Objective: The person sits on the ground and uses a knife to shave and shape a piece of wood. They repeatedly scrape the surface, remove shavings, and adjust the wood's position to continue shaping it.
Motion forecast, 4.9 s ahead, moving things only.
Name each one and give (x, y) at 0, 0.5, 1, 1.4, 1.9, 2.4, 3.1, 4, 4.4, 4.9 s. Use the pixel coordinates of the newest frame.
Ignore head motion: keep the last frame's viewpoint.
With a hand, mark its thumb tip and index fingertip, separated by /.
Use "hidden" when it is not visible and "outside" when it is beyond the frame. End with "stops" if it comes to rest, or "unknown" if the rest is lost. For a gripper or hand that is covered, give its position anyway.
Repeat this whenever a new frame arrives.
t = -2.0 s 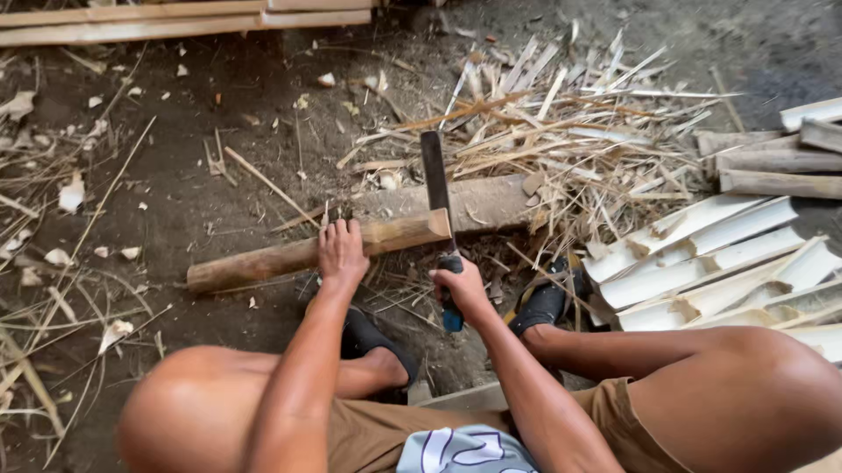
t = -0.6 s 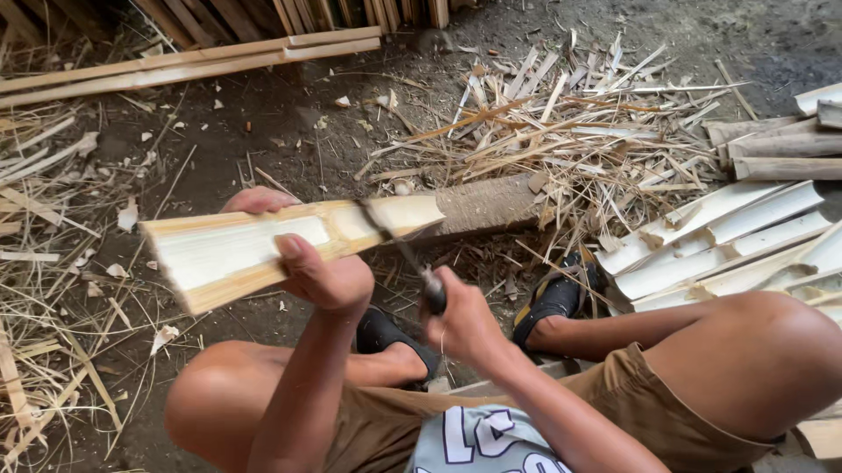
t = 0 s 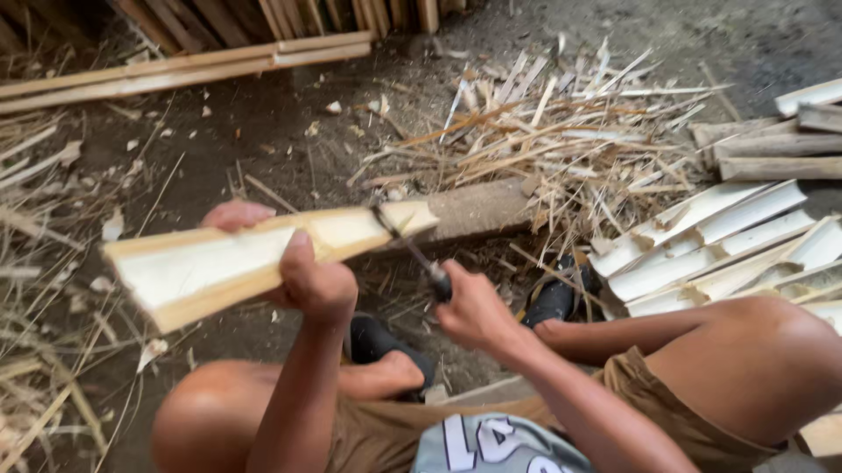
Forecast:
machete with black and blue handle: (408, 243) (444, 226) (389, 233) (388, 230) (418, 224) (432, 230) (443, 231) (432, 229) (441, 231) (432, 238)
split bamboo piece with middle node: (289, 250) (265, 222) (296, 255) (276, 259) (271, 248) (253, 240) (256, 233) (235, 242) (236, 239) (249, 249)
left hand: (299, 235)/(248, 217) (245, 224)/(204, 198) (300, 263)/(255, 239) (273, 264)/(224, 235) (276, 257)/(228, 230) (251, 240)/(198, 207) (191, 240)/(177, 205) (156, 250)/(141, 232) (156, 246)/(140, 227) (180, 256)/(162, 241)
right hand: (443, 300)/(444, 280) (457, 272)/(465, 271) (425, 303)/(427, 285) (426, 296)/(430, 278) (441, 279)/(444, 268) (451, 270)/(452, 257) (458, 279)/(462, 271) (453, 277)/(450, 267) (463, 282)/(464, 266) (457, 291)/(463, 274)

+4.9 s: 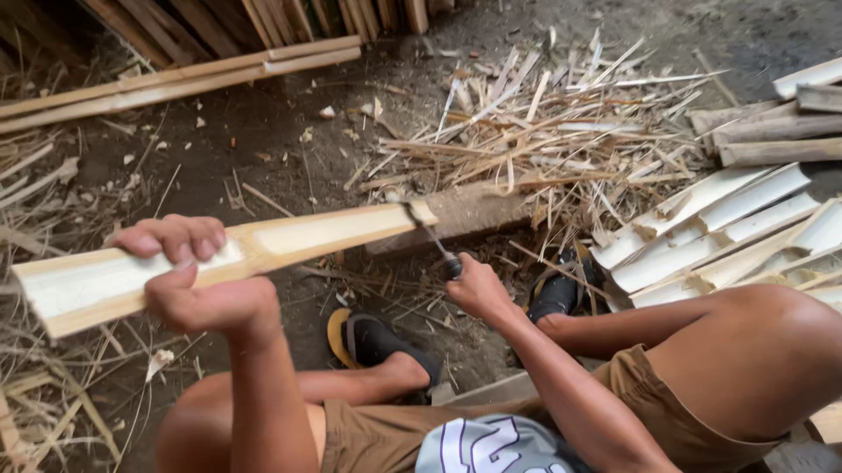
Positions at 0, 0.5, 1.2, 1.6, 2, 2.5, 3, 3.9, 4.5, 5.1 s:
machete with black and blue handle: (429, 231) (402, 247) (438, 234) (430, 236) (476, 228) (450, 220) (378, 220) (424, 225) (364, 236) (409, 224)
split bamboo piece with middle node: (239, 252) (249, 246) (235, 240) (229, 244) (233, 242) (253, 230) (246, 218) (225, 222) (219, 225) (212, 222)
left hand: (169, 262)/(150, 248) (184, 263)/(157, 245) (148, 261)/(123, 233) (143, 254)/(125, 230) (145, 260)/(129, 230) (198, 261)/(222, 213) (113, 210)/(166, 201) (109, 192)/(161, 218) (109, 218)/(159, 232) (67, 207)/(120, 227)
right hand: (455, 284)/(461, 267) (438, 318)/(433, 289) (455, 284)/(456, 271) (456, 291)/(459, 276) (482, 271)/(486, 268) (457, 260)/(472, 262) (407, 267)/(415, 268) (436, 253)/(446, 266) (423, 301)/(430, 298) (425, 258)/(431, 261)

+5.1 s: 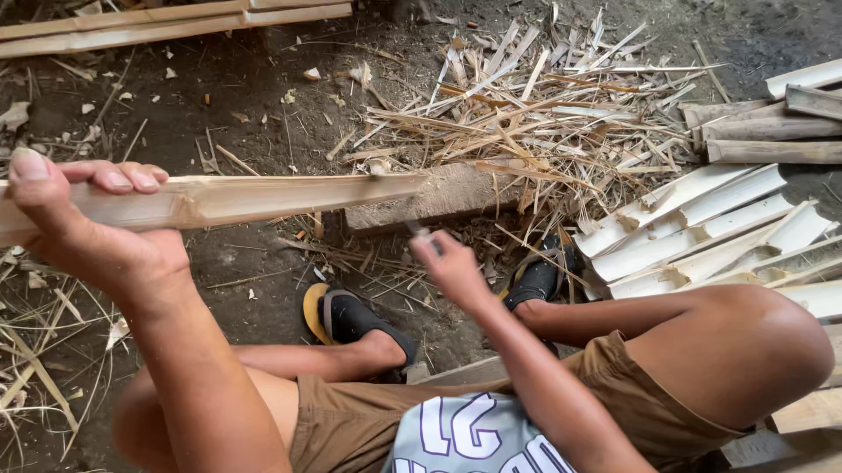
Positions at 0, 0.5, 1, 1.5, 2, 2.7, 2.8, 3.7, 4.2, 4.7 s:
machete with black and blue handle: (401, 210) (380, 205) (358, 223) (320, 227) (398, 213) (364, 196) (426, 213) (431, 217) (547, 102) (479, 106)
split bamboo piece with middle node: (197, 201) (194, 201) (232, 175) (201, 167) (219, 157) (208, 147) (198, 141) (239, 177) (247, 197) (245, 196)
left hand: (37, 178)/(96, 203) (37, 166)/(79, 178) (191, 176)/(129, 130) (157, 167)/(104, 136) (241, 144)/(143, 126) (151, 125)/(24, 140) (136, 119)/(19, 132) (294, 154)/(282, 141) (298, 167)/(289, 160) (311, 169)/(301, 163)
right hand: (416, 246)/(422, 249) (407, 254)/(414, 262) (410, 286)/(419, 288) (408, 299)/(407, 288) (425, 265)/(428, 272) (408, 259)/(413, 265) (442, 230)/(440, 242) (441, 265)/(450, 252) (464, 183)/(466, 186) (447, 174)/(452, 183)

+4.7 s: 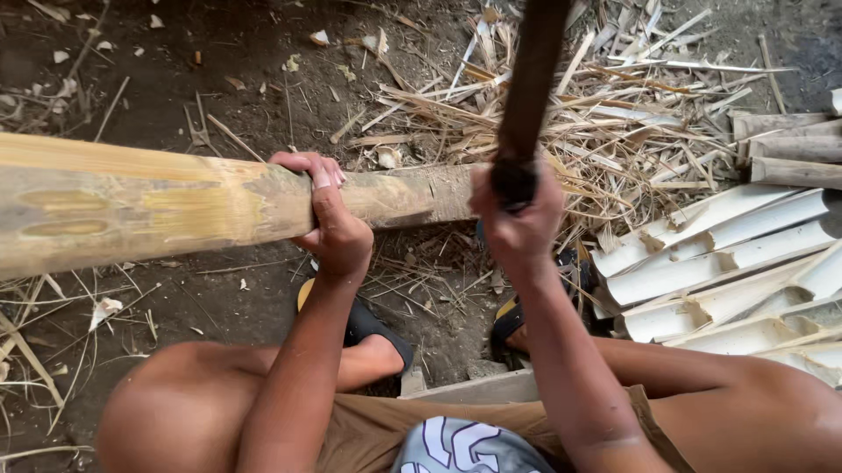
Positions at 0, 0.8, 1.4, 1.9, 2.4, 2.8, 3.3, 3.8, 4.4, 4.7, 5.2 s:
machete with black and blue handle: (529, 99) (478, 168) (443, 194) (436, 195) (437, 189) (450, 161) stops
split bamboo piece with middle node: (243, 202) (253, 195) (254, 189) (250, 186) (258, 151) (449, 49) (785, 150) outside outside stops
split bamboo piece with cream interior: (682, 226) (682, 226) (682, 226) (682, 226) (682, 226) (682, 226) (682, 226) (671, 235) (745, 228) (657, 197) (533, 122)
left hand: (323, 171)/(312, 165) (331, 164)/(320, 153) (325, 161)/(315, 150) (325, 164)/(308, 145) (387, 171)/(360, 137) (479, 106)/(467, 93) (654, 184)/(648, 186) (638, 261)/(631, 252) (648, 243)/(637, 244) (574, 192)/(576, 190) (441, 197)/(445, 197)
right hand: (482, 185)/(486, 196) (454, 222)/(459, 212) (445, 251)/(448, 247) (453, 250)/(458, 242) (446, 238)/(456, 224) (466, 238)/(472, 199) (650, 185)/(642, 199) (757, 197)/(763, 221) (782, 171)/(791, 170) (720, 206)/(756, 225) (497, 190)/(500, 173)

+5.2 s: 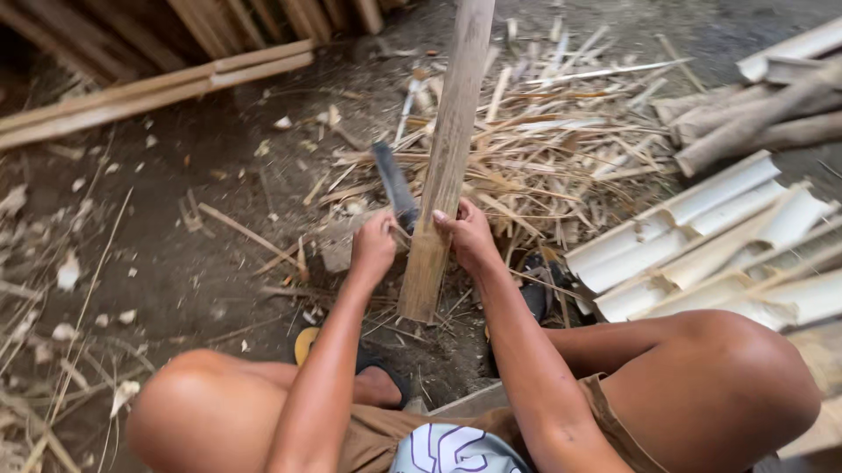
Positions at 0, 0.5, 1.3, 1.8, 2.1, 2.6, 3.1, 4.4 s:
machete with black and blue handle: (399, 194) (399, 194) (369, 188) (353, 177) (364, 235) (373, 225) (397, 233) (298, 228)
split bamboo piece with cream interior: (450, 151) (336, 163) (188, 181) (175, 187) (192, 189) (190, 188) (145, 202) (236, 246)
left hand: (390, 231)/(395, 231) (322, 181)/(291, 167) (236, 219)/(154, 187) (186, 218)/(136, 194) (204, 214)/(144, 196) (218, 211)/(162, 201) (179, 213)/(128, 197) (176, 269)/(142, 249)
right hand: (435, 214)/(436, 200) (337, 257)/(341, 244) (382, 278)/(409, 251) (361, 296)/(371, 260) (391, 303)/(393, 275) (404, 300)/(407, 274) (423, 296)/(429, 268) (341, 307)/(346, 284)

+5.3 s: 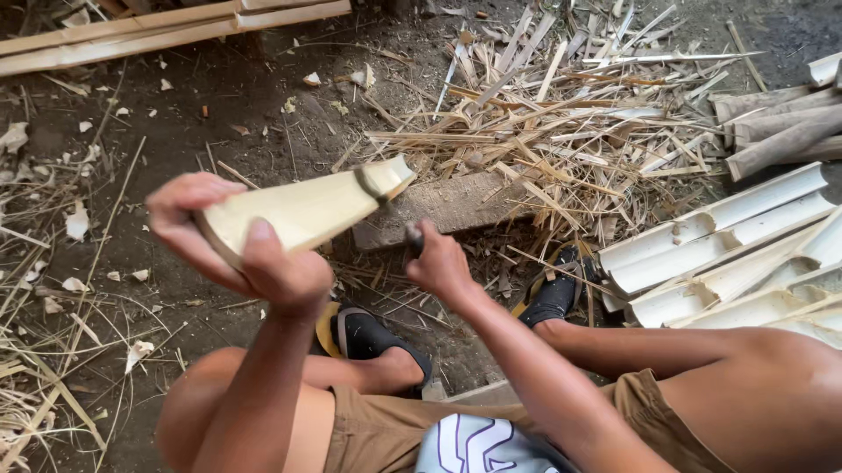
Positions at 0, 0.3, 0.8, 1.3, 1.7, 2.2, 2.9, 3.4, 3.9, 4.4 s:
machete with black and blue handle: (388, 205) (374, 188) (343, 207) (320, 194) (379, 194) (434, 217) (362, 228) (353, 294) (314, 280) (398, 221)
split bamboo piece with cream interior: (305, 210) (252, 207) (269, 258) (207, 229) (198, 215) (198, 203) (291, 354) (311, 420) (310, 428) (261, 332)
left hand: (259, 225)/(218, 203) (183, 198)/(121, 169) (197, 243)/(129, 186) (74, 210)/(24, 169) (22, 189)/outside (15, 173)/outside (221, 428)/(144, 387) outside outside (179, 378)/(106, 357)
right hand: (417, 258)/(417, 232) (423, 263)/(420, 235) (415, 319)/(419, 293) (412, 297)/(404, 266) (423, 270)/(423, 240) (454, 263)/(455, 243) (405, 321)/(411, 302) (404, 356)/(402, 327) (400, 350)/(400, 322) (417, 268)/(418, 250)

